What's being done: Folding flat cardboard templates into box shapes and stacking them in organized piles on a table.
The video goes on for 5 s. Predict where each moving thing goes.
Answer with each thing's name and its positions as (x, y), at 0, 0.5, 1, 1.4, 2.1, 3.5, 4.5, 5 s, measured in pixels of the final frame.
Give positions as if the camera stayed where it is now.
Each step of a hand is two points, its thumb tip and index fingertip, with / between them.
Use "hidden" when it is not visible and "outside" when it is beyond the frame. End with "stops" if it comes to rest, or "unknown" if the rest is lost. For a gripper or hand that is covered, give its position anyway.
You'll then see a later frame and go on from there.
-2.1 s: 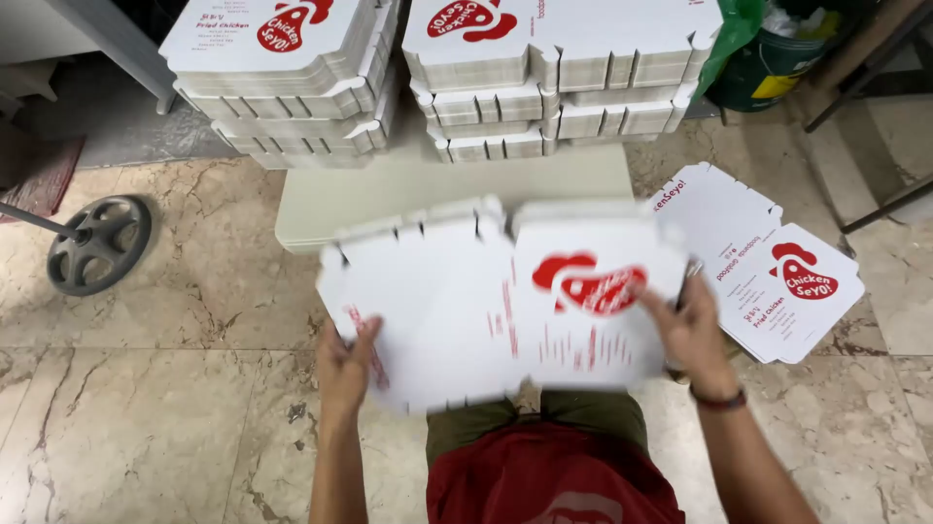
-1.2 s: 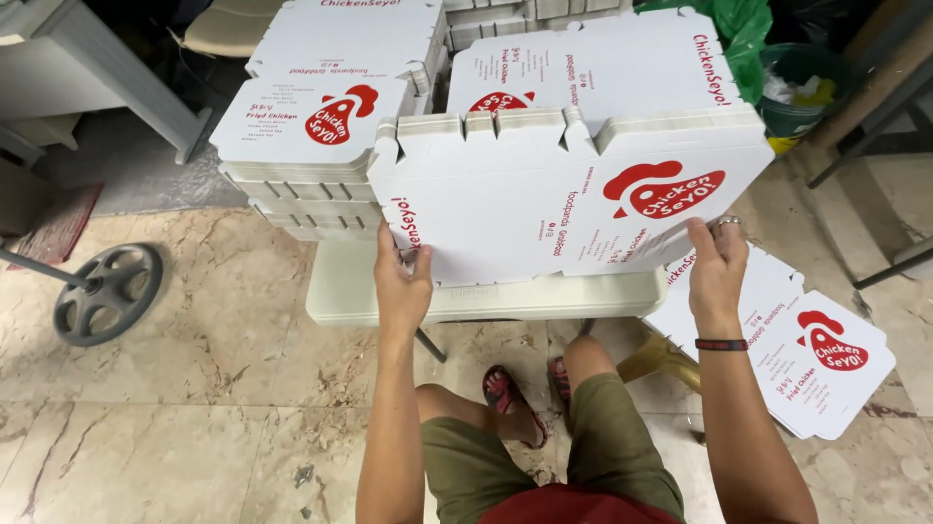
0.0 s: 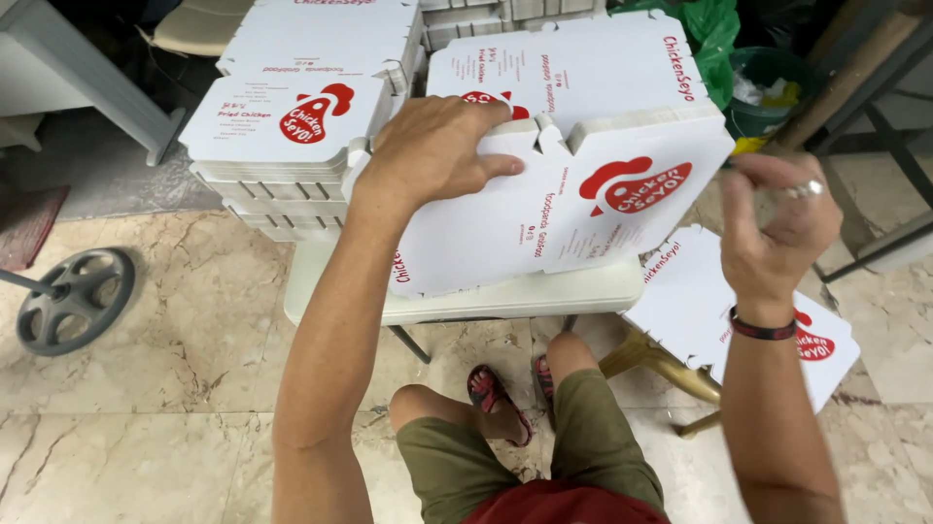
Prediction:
bundle of flat white chicken box templates: (539, 201) (526, 195) (526, 199) (541, 200) (520, 210) (532, 179) (561, 57) (571, 68)
left hand: (518, 167)/(505, 127) (519, 162)/(507, 122) (519, 162)/(510, 118) (522, 163)/(507, 125) (401, 234)/(312, 160) (409, 255)/(378, 221) (434, 42)/(425, 40) (437, 43)/(436, 17)
right hand: (740, 165)/(741, 169) (567, 117)/(568, 116) (575, 95)/(568, 101) (874, 172)/(928, 89) (695, 180)/(707, 140) (675, 197)/(668, 196) (721, 8)/outside (747, 18)/(787, 4)

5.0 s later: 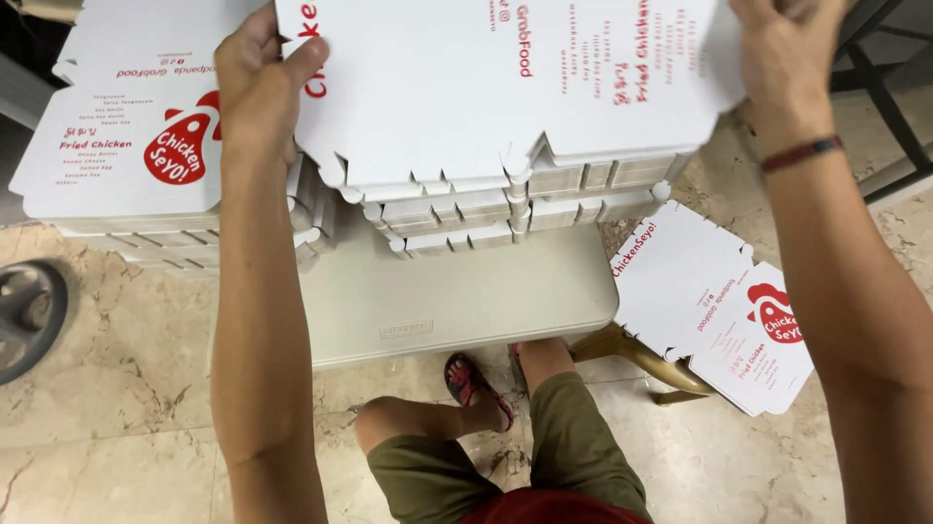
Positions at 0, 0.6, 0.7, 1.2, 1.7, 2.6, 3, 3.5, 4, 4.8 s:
bundle of flat white chicken box templates: (510, 65) (509, 244) (502, 243) (486, 225) (499, 234) (491, 247) (482, 242) (495, 247) (499, 32) (509, 91)
left hand: (321, 45)/(315, 7) (338, 309)/(310, 282) (338, 311)/(297, 273) (348, 304)/(294, 265) (354, 314)/(300, 272) (366, 324)/(310, 286) (362, 324)/(313, 291) (354, 333)/(299, 299) (321, 46)/(300, 35) (363, 96)/(322, 91)
right hand: outside (676, 247)/(697, 219) (671, 250)/(688, 218) (650, 233)/(664, 184) (673, 242)/(680, 204) (662, 243)/(692, 197) (672, 240)/(685, 199) (732, 233)/(753, 191) outside (675, 19)/(688, 35)

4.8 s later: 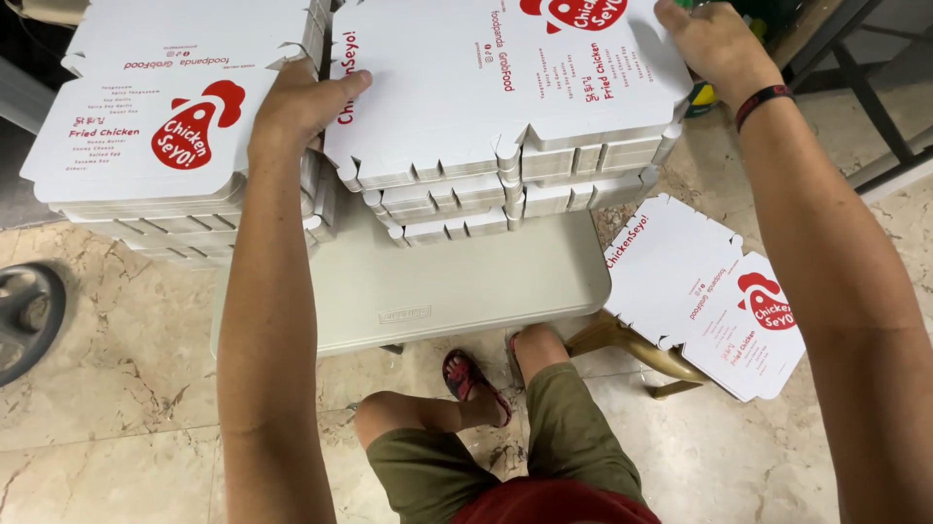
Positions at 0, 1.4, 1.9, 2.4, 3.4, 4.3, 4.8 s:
bundle of flat white chicken box templates: (503, 70) (521, 73) (521, 74) (523, 73) (509, 67) stops
left hand: (364, 75)/(325, 73) (538, 92)/(527, 22) (598, 149)/(621, 102) (599, 139)/(617, 95) (525, 153)/(519, 134) (389, 187)/(383, 146) (387, 182)/(373, 135)
right hand: (660, 2)/(674, 18) (729, 84)/(728, 90) (675, 138)/(686, 145) (669, 139)/(687, 150) (643, 140)/(686, 153) (643, 141)/(674, 145) (642, 144)/(675, 154)

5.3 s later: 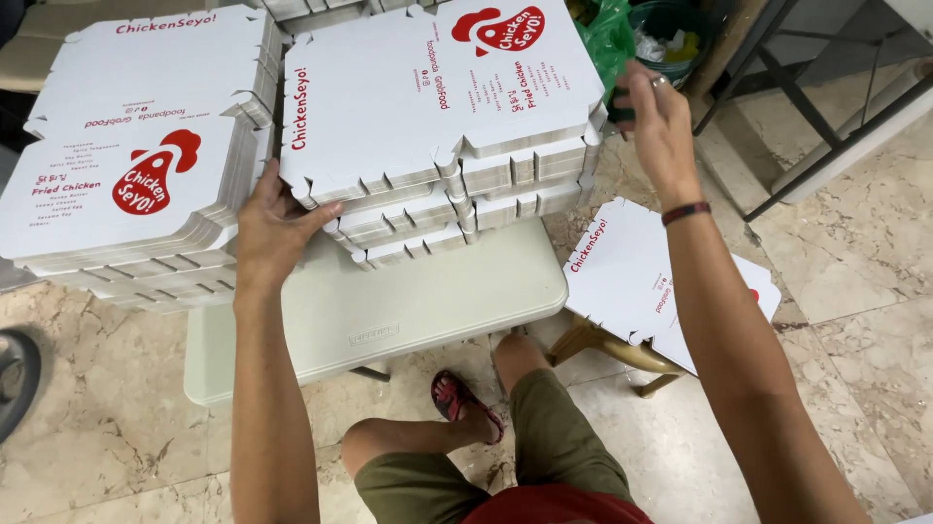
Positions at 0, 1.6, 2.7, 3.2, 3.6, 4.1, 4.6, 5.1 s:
bundle of flat white chicken box templates: (437, 95) (448, 116) stops
bundle of flat white chicken box templates: (668, 288) (668, 288) (672, 289) (673, 289) (679, 280) (764, 376) (548, 386) (408, 254)
left hand: (338, 203)/(273, 162) (342, 93)/(288, 49) (390, 292)/(390, 276) (386, 294)/(384, 276) (383, 296)/(384, 278) (556, 310)/(528, 273) (367, 418)/(357, 385) (259, 328)/(216, 299)
right hand: (626, 84)/(621, 76) (681, 114)/(680, 116) (731, 325)/(768, 337) (735, 324)/(772, 340) (738, 284)/(748, 287) (682, 339)/(692, 310) (678, 415)/(676, 351) (549, 246)/(564, 201)

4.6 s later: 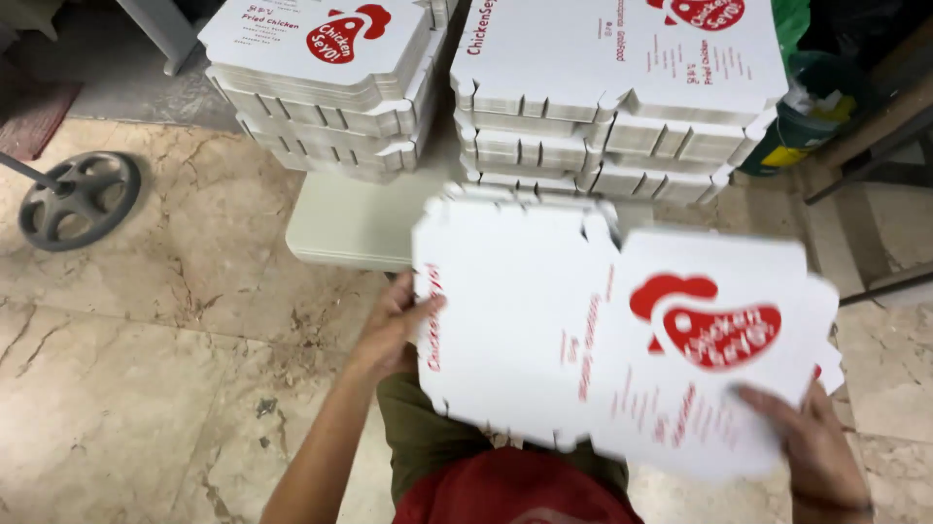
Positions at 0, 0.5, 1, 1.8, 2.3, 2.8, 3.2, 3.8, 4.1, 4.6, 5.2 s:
bundle of flat white chicken box templates: (612, 332) (538, 165) (548, 177) (529, 169) (533, 186) (500, 321) (486, 403) (483, 415) (465, 424) (458, 425) (434, 447)
left hand: (443, 297)/(440, 270) (395, 177)/(368, 140) (416, 179)/(394, 147) (429, 185)/(392, 165) (423, 197)/(393, 194) (376, 333)/(355, 343) (410, 388)/(395, 416) (388, 404)/(391, 405) (366, 428)/(355, 399) (437, 363)/(416, 332) (427, 356)/(421, 375)
right hand: (739, 389)/(753, 339) (665, 207)/(696, 170) (714, 179)/(767, 124) (712, 181)/(781, 119) (679, 192)/(702, 177) (666, 353)/(681, 355) (563, 365)/(591, 358) (503, 324)/(526, 340) (518, 340)/(550, 349) (490, 401)/(530, 379) (441, 408)/(483, 398)

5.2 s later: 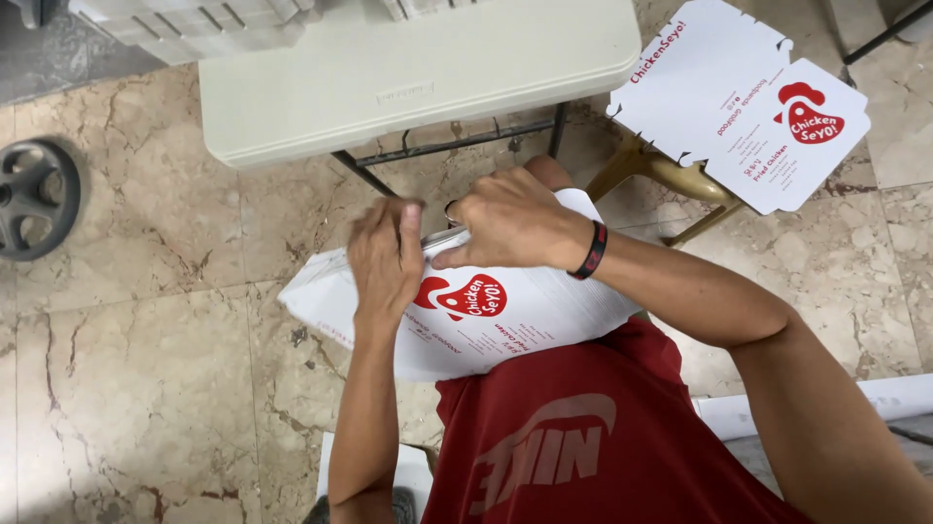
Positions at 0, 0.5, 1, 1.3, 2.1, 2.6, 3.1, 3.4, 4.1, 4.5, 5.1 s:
bundle of flat white chicken box templates: (452, 306) (467, 311) (470, 314) (475, 311) (474, 305) (473, 301) (472, 302) (473, 303) (467, 297) stops
left hand: (408, 209)/(412, 237) (388, 238)/(393, 284) (378, 244)/(386, 288) (384, 243)/(391, 286) (391, 240)/(390, 286) (387, 242)/(386, 288) (391, 238)/(392, 282) (393, 238)/(393, 282) (393, 233)/(394, 277) (393, 233)/(397, 277) (402, 228)/(389, 274)
right hand: (440, 259)/(484, 237) (586, 302)/(562, 281) (567, 285)/(558, 284) (572, 273)/(534, 232) (565, 301)/(532, 251) (558, 266)/(532, 219) (555, 305)/(527, 252) (556, 294)/(526, 246) (554, 298)/(519, 229) (545, 288)/(521, 232) (545, 269)/(515, 236)

